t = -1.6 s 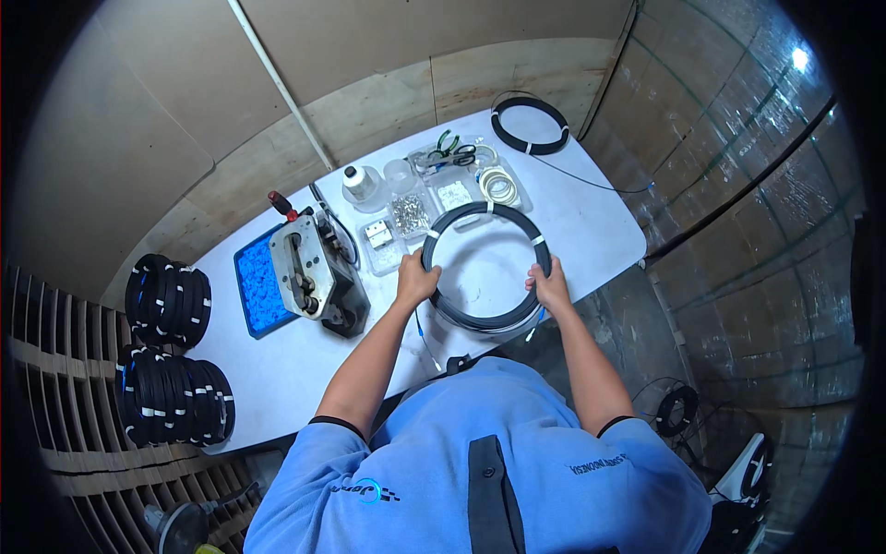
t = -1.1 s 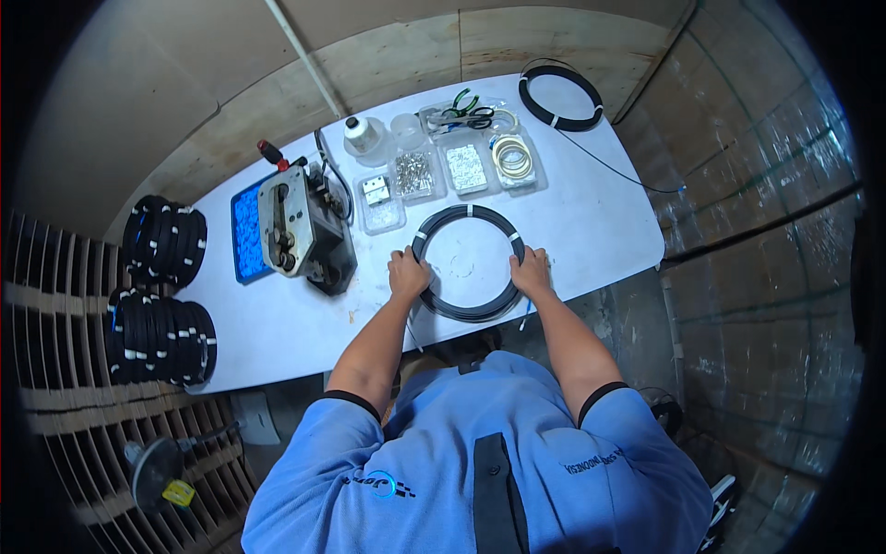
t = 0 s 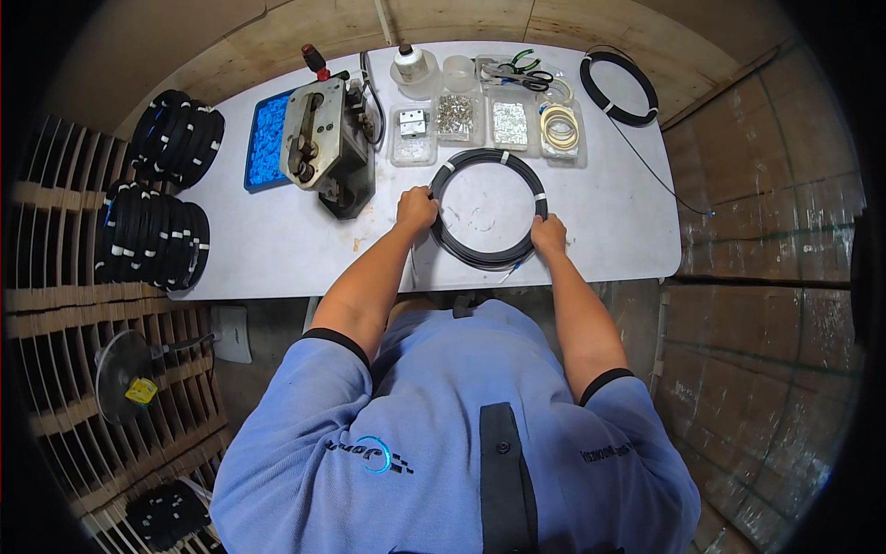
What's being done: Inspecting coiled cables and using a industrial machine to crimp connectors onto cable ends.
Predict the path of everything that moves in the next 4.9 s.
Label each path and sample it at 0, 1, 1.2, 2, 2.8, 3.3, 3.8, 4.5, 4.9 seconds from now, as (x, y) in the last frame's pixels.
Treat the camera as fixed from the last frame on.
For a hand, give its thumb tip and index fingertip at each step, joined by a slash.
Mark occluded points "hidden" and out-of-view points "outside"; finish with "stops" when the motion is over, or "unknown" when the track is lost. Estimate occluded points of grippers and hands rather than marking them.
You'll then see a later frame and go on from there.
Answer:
left hand: (434, 203)/(429, 195) (416, 212)/(419, 218) (419, 216)/(420, 225) (421, 219)/(424, 226) (426, 213)/(424, 193) (425, 201)/(424, 203) (423, 210)/(425, 209) (430, 200)/(432, 192) (443, 208)/(446, 201)
right hand: (536, 216)/(544, 220) (464, 265)/(474, 249) (468, 260)/(477, 251) (451, 244)/(465, 239) (449, 265)/(465, 247) (531, 248)/(550, 229) (530, 250)/(551, 229) (465, 237)/(468, 231) (447, 213)/(449, 199)

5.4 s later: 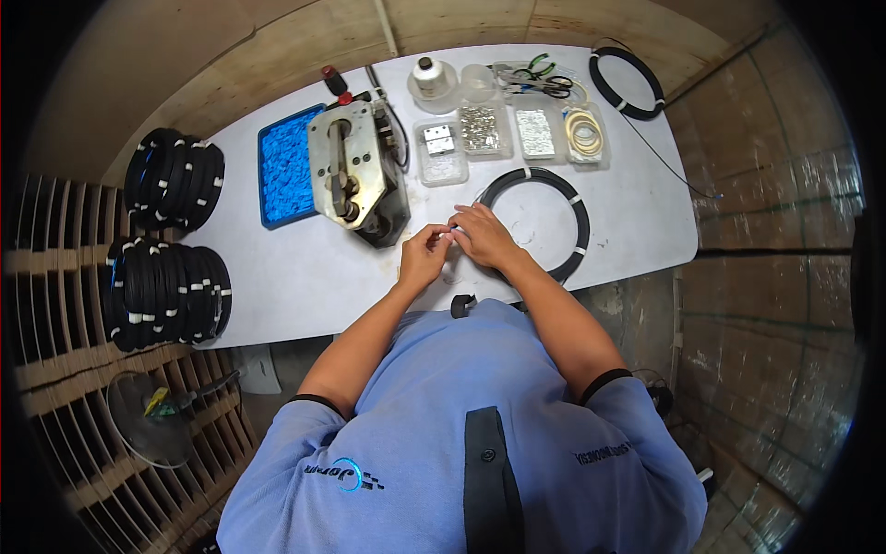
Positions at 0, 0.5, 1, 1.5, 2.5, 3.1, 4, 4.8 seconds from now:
black coiled cable with blue connectors: (532, 229) (518, 236) (514, 235) stops
left hand: (450, 236)/(449, 234) (395, 250)/(394, 246) (374, 242)/(373, 239) (366, 225)/(367, 221) (370, 220)/(371, 216) stops
right hand: (455, 233)/(452, 224) (409, 248)/(411, 244) (408, 235)/(400, 230) (404, 223)/(398, 217) (412, 218)/(398, 213) stops

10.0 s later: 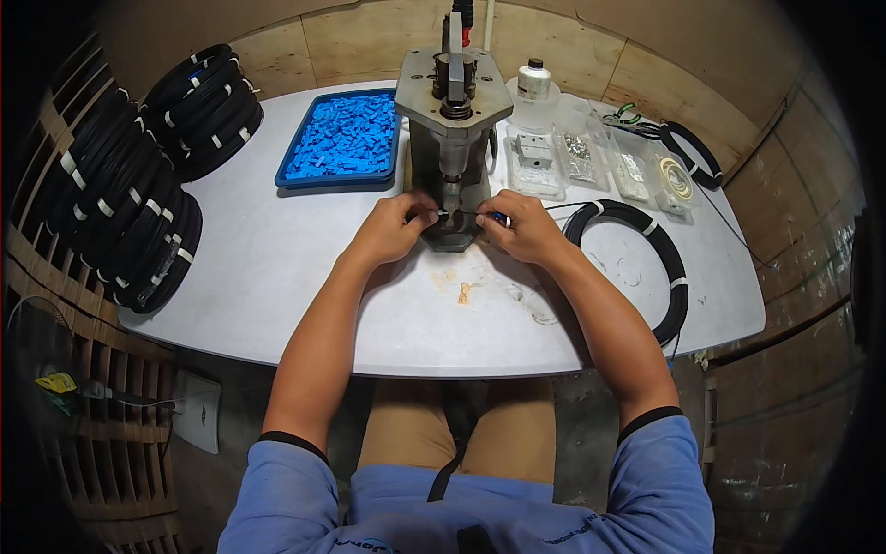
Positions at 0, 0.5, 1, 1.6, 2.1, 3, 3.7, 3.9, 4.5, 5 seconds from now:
right hand: (481, 223)/(483, 215) (481, 222)/(484, 215) (482, 222)/(483, 214) (481, 222)/(482, 214) (481, 222)/(483, 212) (501, 211)/(488, 205) (487, 228)/(491, 207) (484, 231)/(488, 207) (478, 240)/(480, 202) (476, 240)/(481, 207)

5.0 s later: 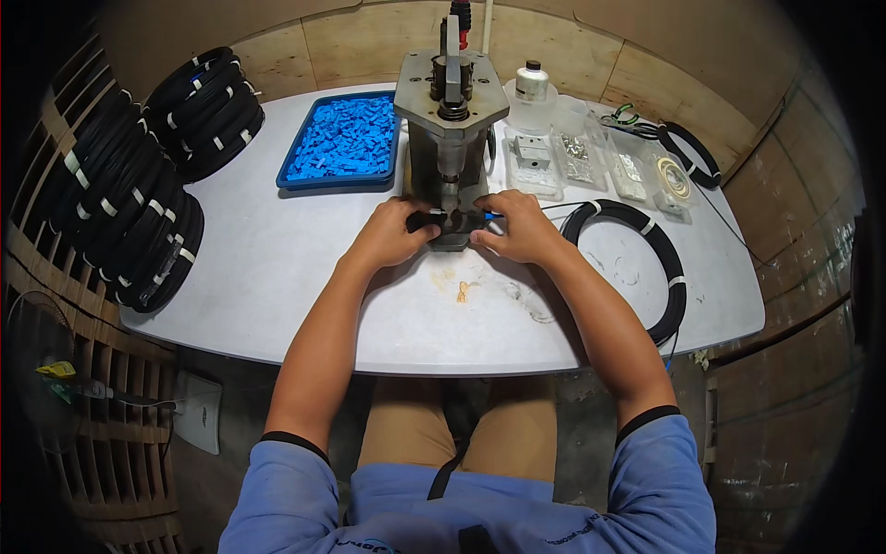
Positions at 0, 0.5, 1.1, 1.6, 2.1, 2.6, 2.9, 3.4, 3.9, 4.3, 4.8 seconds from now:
left hand: (433, 231)/(429, 210) (435, 232)/(432, 211) (433, 228)/(433, 206) (435, 224)/(434, 205) (430, 223)/(432, 207) (431, 222)/(432, 206) (432, 221)/(433, 205) (433, 219)/(433, 202) (435, 215)/(433, 210) stops
right hand: (476, 239)/(481, 207) (478, 239)/(486, 215) (477, 225)/(480, 209) (480, 222)/(484, 215) stops

